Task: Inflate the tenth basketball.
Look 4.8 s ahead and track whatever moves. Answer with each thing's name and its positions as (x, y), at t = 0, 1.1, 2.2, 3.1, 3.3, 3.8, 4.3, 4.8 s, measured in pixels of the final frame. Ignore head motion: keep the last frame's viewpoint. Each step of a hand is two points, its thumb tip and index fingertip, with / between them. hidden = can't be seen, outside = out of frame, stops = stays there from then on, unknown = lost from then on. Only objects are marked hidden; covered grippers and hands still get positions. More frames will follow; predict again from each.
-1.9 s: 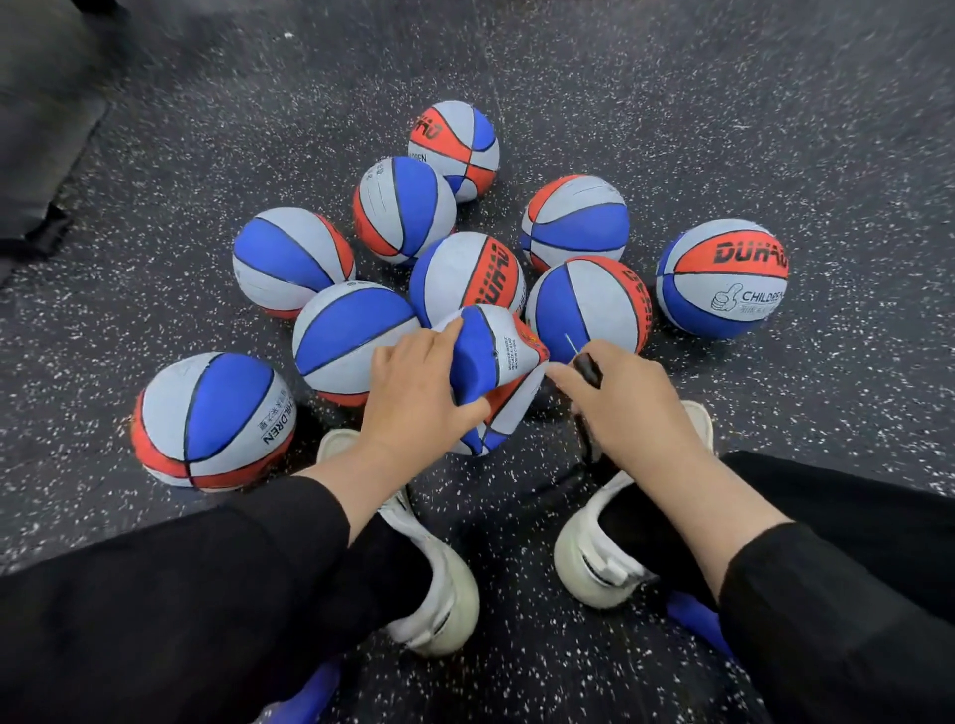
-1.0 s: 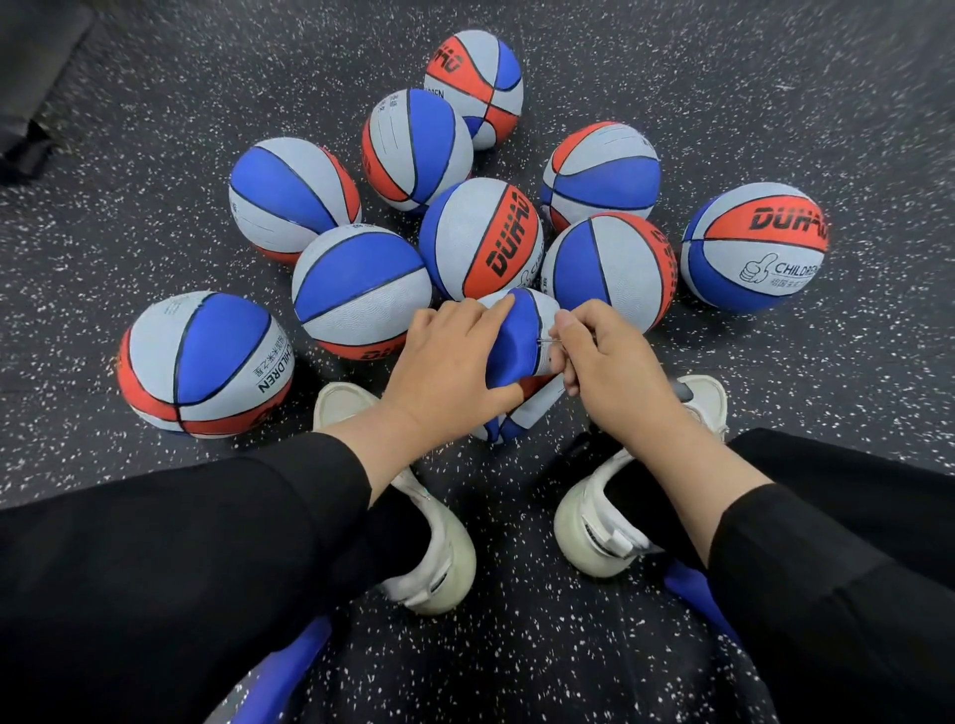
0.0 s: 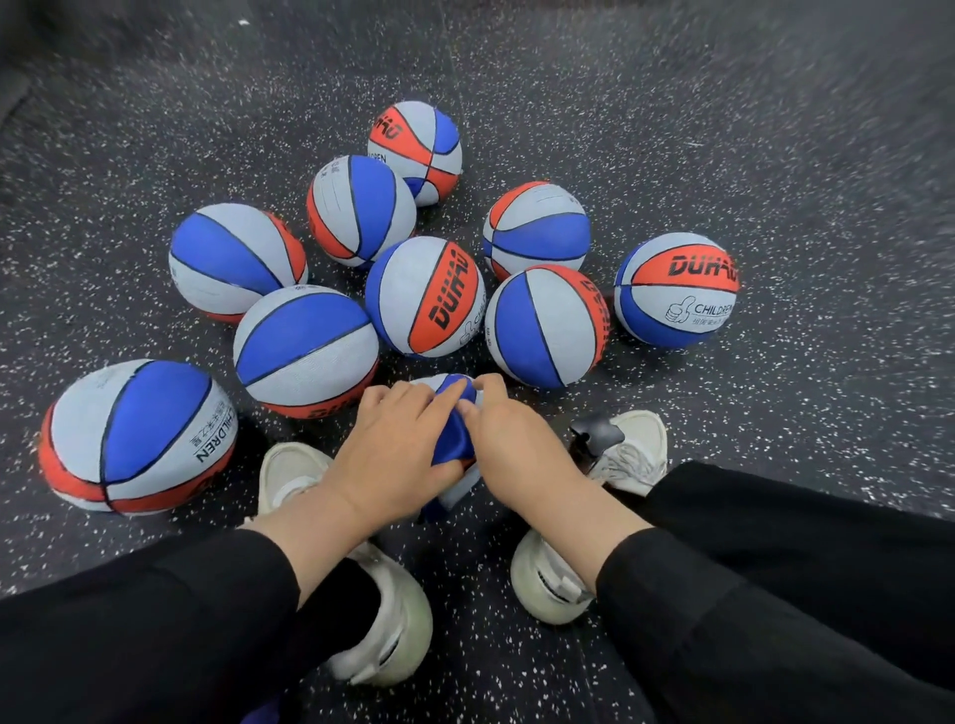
left hand: (450, 458)/(452, 387) (459, 426)/(438, 361) (460, 428)/(437, 365) (445, 453)/(429, 424) (445, 450)/(435, 408) (460, 448)/(442, 393) (463, 416)/(423, 352) (462, 429)/(424, 351)
right hand: (461, 403)/(470, 393) (486, 386)/(474, 394) (476, 377)/(472, 382) (460, 404)/(459, 413) (457, 410)/(459, 421) (463, 405)/(465, 422) (542, 431)/(577, 433) (566, 322)/(604, 355)

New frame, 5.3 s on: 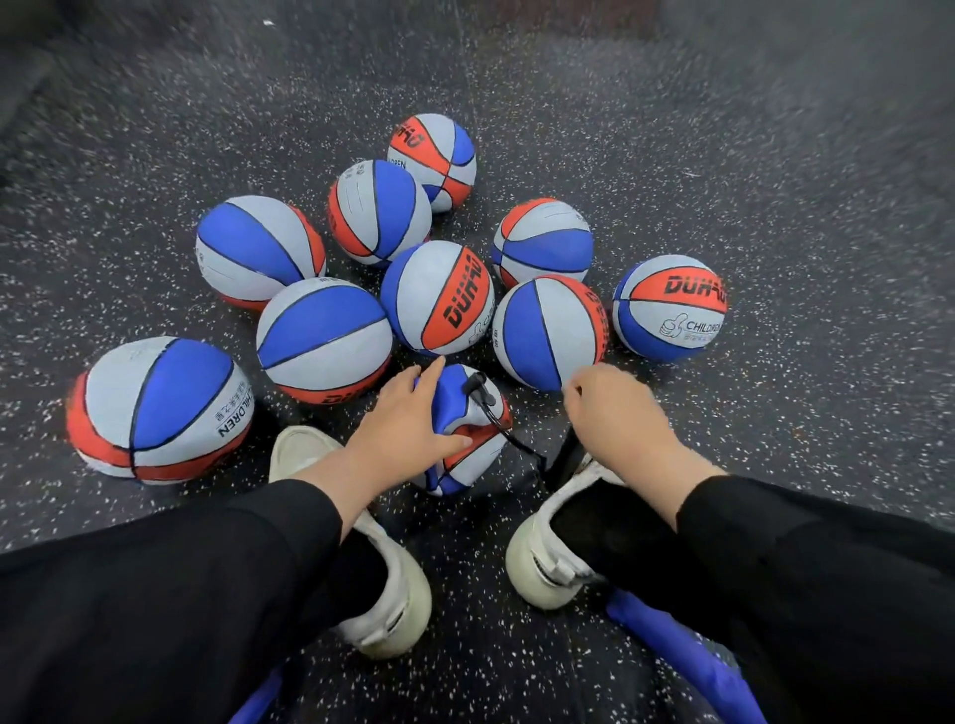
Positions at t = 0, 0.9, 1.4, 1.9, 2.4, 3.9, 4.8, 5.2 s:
black hand pump with hose: (570, 451) (571, 447) (578, 447) (577, 438) (573, 450) (576, 430) (577, 429) (569, 455)
left hand: (471, 435)/(435, 352) (473, 430)/(437, 351) (473, 430)/(438, 352) (480, 429)/(438, 349) (478, 431)/(439, 350) (485, 427)/(440, 352) (469, 395)/(440, 354) (466, 396)/(439, 354)
right hand: (574, 381)/(582, 399) (587, 385)/(580, 386) (581, 351)/(601, 377) (588, 355)/(572, 347) (589, 379)/(584, 379) (581, 316)/(561, 298) (585, 309)/(566, 293) (583, 388)/(570, 375)

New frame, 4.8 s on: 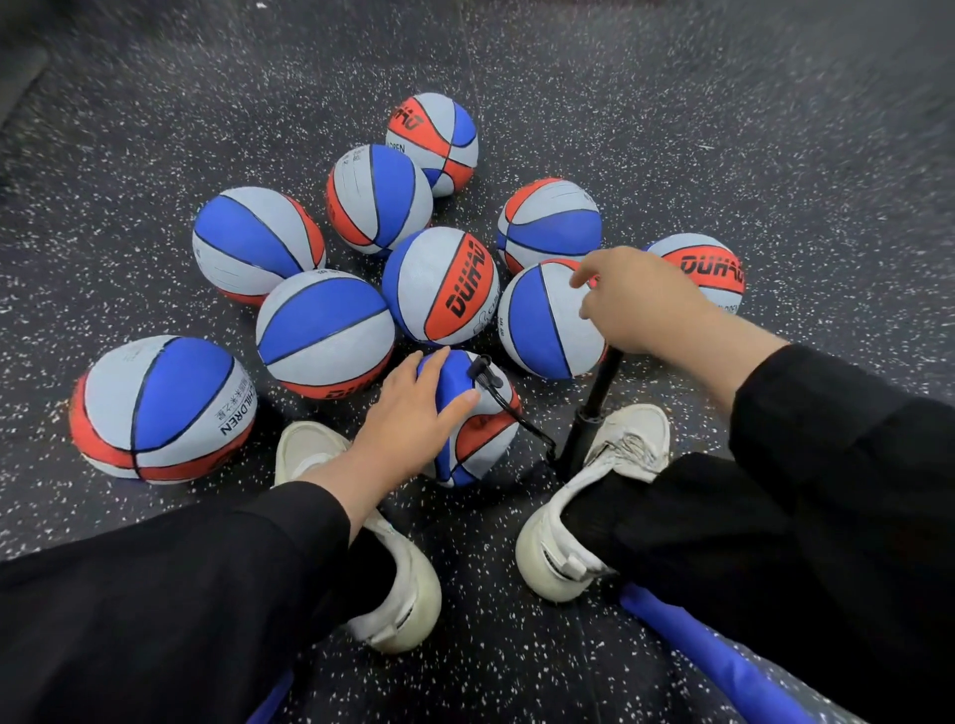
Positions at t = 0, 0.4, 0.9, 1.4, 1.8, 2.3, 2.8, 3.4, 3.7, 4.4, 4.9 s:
black hand pump with hose: (586, 421) (579, 448) (586, 421) (576, 453) (585, 422) (577, 453) (587, 424) (576, 448) (583, 430) (585, 426) (576, 453)
right hand: (593, 295)/(573, 279) (592, 378)/(579, 365) (597, 289)/(575, 270) (580, 386)/(570, 374) (593, 308)/(570, 285) (591, 392)/(580, 382) (599, 291)/(574, 276) (585, 374)/(571, 353) (589, 306)/(577, 289) (593, 302)/(575, 290) (585, 385)/(582, 391)

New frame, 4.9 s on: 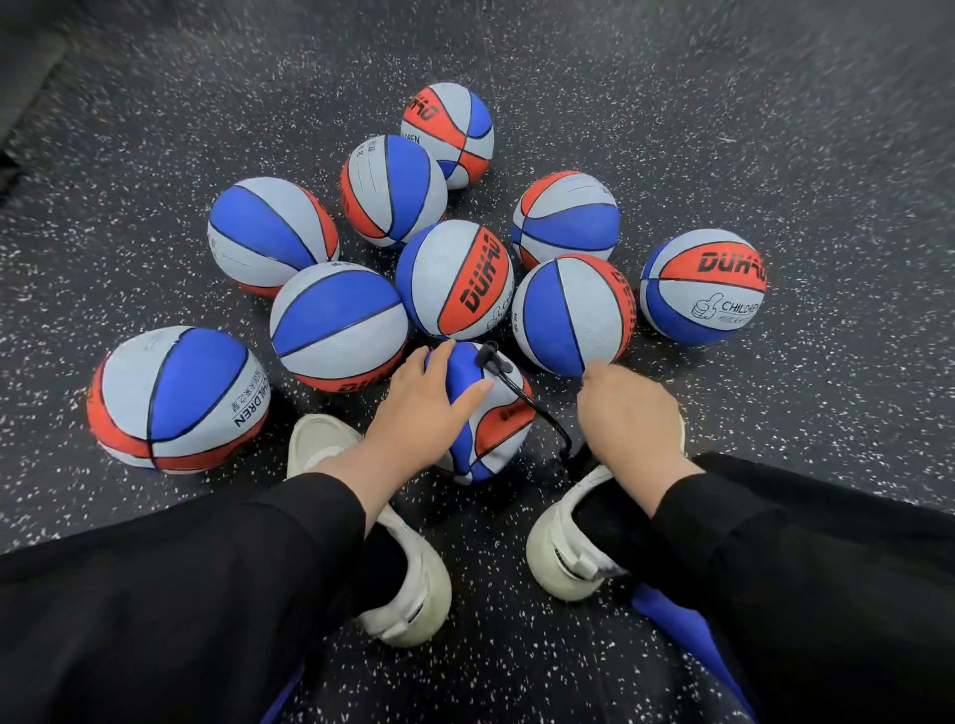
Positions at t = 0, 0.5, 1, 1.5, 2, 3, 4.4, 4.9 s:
black hand pump with hose: (589, 452) (602, 425) (586, 453) (599, 435) (596, 439) (599, 420) (585, 449) (596, 433)
right hand: (600, 383)/(597, 389) (621, 285)/(602, 285) (590, 386)/(577, 379) (622, 327)/(607, 318) (609, 357)/(582, 340) (619, 293)/(589, 296) (598, 385)/(578, 374) (576, 321)/(603, 342)

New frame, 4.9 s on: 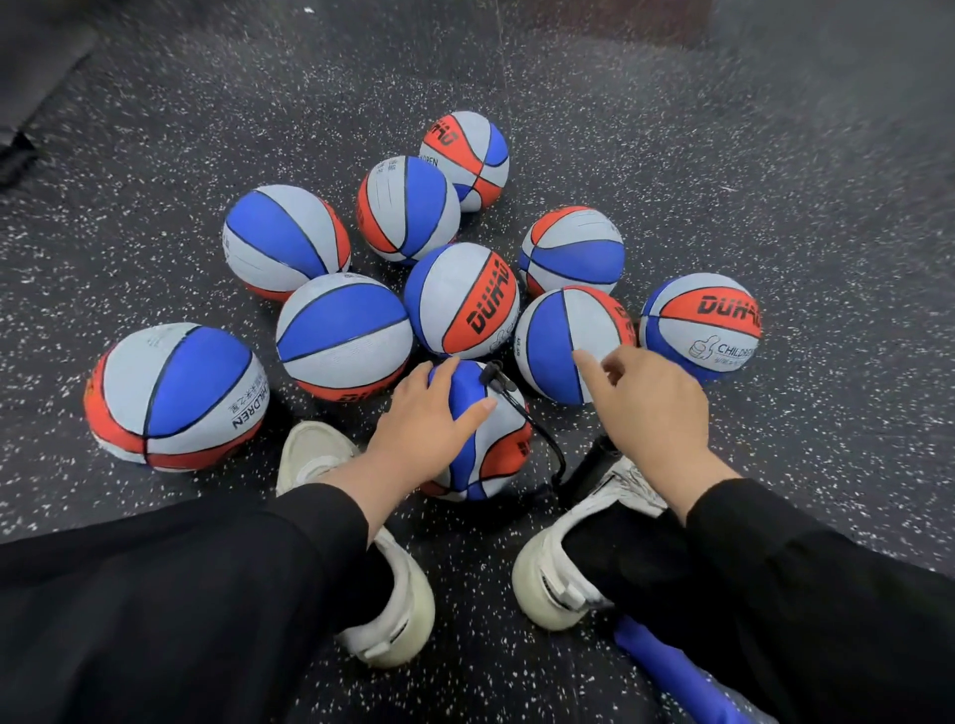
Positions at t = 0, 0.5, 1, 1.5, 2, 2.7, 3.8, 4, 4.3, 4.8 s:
black hand pump with hose: (592, 464) (579, 482) (595, 450) (578, 479) (585, 466) (592, 453) (591, 454) (578, 478) stops
left hand: (488, 397)/(453, 353) (489, 397)/(452, 353) (489, 397)/(450, 355) (487, 399)/(449, 355) (485, 398)/(448, 355) (484, 399)/(447, 356) (480, 394)/(446, 352) (478, 393)/(447, 352) (478, 393)/(454, 348) (478, 410)/(426, 356)
right hand: (581, 353)/(605, 375) (575, 419)/(592, 435) (593, 335)/(626, 375) (576, 414)/(590, 438) (574, 367)/(601, 392) (603, 333)/(630, 368) (605, 339)/(627, 377) (578, 395)/(593, 420) (569, 415)/(586, 436) (590, 382)/(600, 406)

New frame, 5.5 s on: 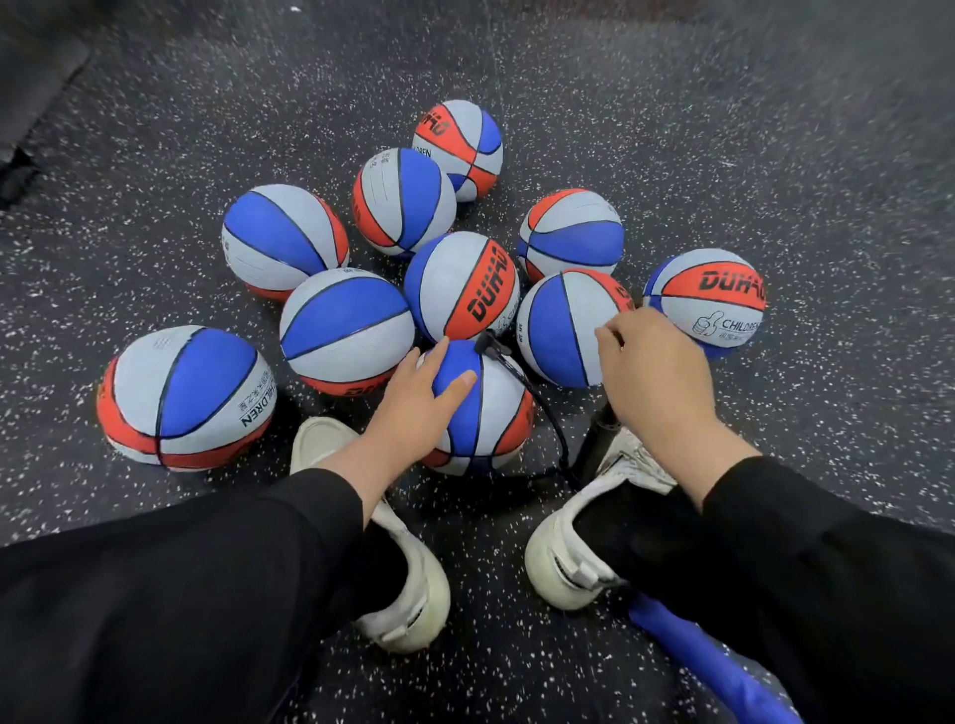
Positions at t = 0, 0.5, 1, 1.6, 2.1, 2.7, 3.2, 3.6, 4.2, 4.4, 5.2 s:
black hand pump with hose: (597, 440) (588, 461) (591, 454) (599, 429) (591, 457) (599, 434) (588, 465) (583, 461) (598, 440) (601, 436) (584, 450)
left hand: (469, 370)/(443, 336) (463, 372)/(440, 338) (466, 367)/(436, 334) (470, 371)/(439, 335) (477, 372)/(443, 336) (502, 393)/(448, 338) (498, 406)/(443, 337) (517, 424)/(466, 348) (521, 427)/(483, 345) (516, 428)/(478, 348) (512, 447)/(490, 354)
right hand: (605, 326)/(614, 348) (586, 403)/(583, 394) (602, 373)/(605, 372) (602, 320)/(600, 328) (584, 371)/(604, 397) (599, 300)/(624, 337) (562, 407)/(576, 412) (495, 378)/(507, 337) (489, 367)/(511, 368) (487, 365)/(509, 363) (496, 376)/(509, 384)

